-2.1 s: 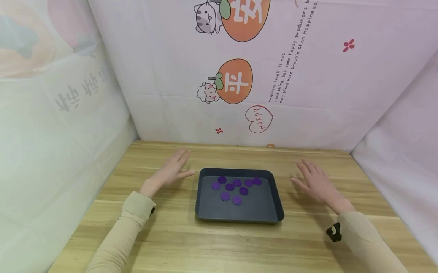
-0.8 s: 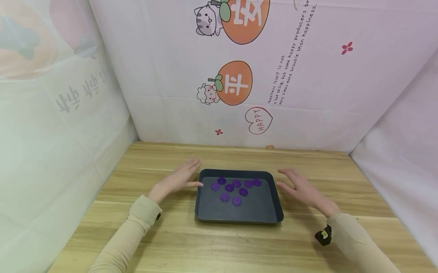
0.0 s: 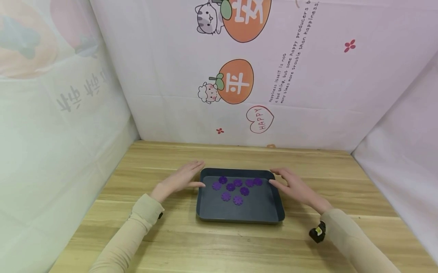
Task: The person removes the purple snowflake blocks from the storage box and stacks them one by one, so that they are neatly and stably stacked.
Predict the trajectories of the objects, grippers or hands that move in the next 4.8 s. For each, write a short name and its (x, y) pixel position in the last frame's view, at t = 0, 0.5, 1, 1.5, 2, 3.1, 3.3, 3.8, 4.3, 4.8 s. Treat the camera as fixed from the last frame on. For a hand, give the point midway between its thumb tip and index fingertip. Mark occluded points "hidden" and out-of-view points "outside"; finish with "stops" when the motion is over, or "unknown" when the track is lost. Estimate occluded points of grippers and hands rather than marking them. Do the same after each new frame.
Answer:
right hand: (275, 175) (270, 173) (267, 175) (265, 177) (263, 179) (263, 182) stops

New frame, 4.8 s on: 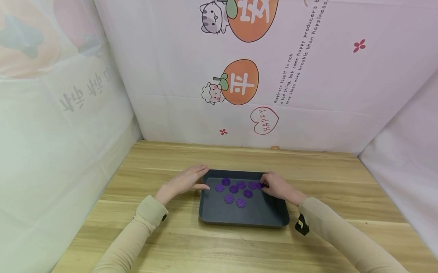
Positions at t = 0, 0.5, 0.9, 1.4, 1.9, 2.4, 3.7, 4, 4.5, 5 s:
purple snowflake block: (260, 186) (260, 185) (260, 186) (260, 186) (259, 186) (262, 186) (278, 181) (283, 182) (290, 187) (295, 191)
right hand: (266, 187) (266, 187) (266, 187) (266, 188) (265, 188) (268, 187) (286, 183) (289, 185) (296, 189) (301, 193)

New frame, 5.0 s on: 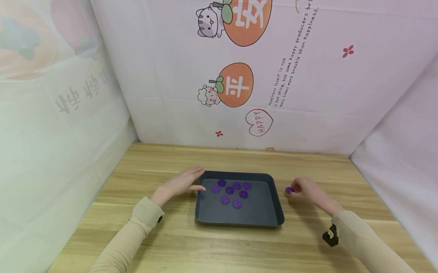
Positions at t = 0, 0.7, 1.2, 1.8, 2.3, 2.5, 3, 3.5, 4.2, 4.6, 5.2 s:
right hand: (295, 193) (299, 196) (299, 197) (299, 197) (296, 191) (292, 189) (282, 184) (272, 182) (262, 183) (258, 184) (254, 185)

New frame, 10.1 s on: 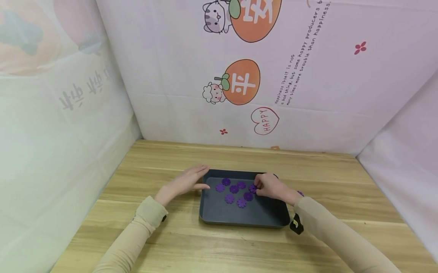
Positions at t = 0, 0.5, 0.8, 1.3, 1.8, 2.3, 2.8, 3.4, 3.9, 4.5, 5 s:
purple snowflake block: (253, 189) (259, 186) (264, 185) (274, 183) (282, 185) (291, 187) (296, 190) (298, 194) stops
right hand: (260, 189) (266, 187) (272, 186) (281, 184) (289, 187) (298, 190) (304, 193) (306, 196) (306, 197) (307, 197) (305, 194)

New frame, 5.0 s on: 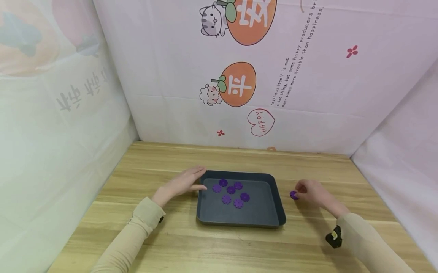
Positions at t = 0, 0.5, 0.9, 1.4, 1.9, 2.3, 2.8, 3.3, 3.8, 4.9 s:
right hand: (300, 193) (292, 189) (284, 186) (278, 185) (269, 187) (263, 190) (255, 193) (253, 196) stops

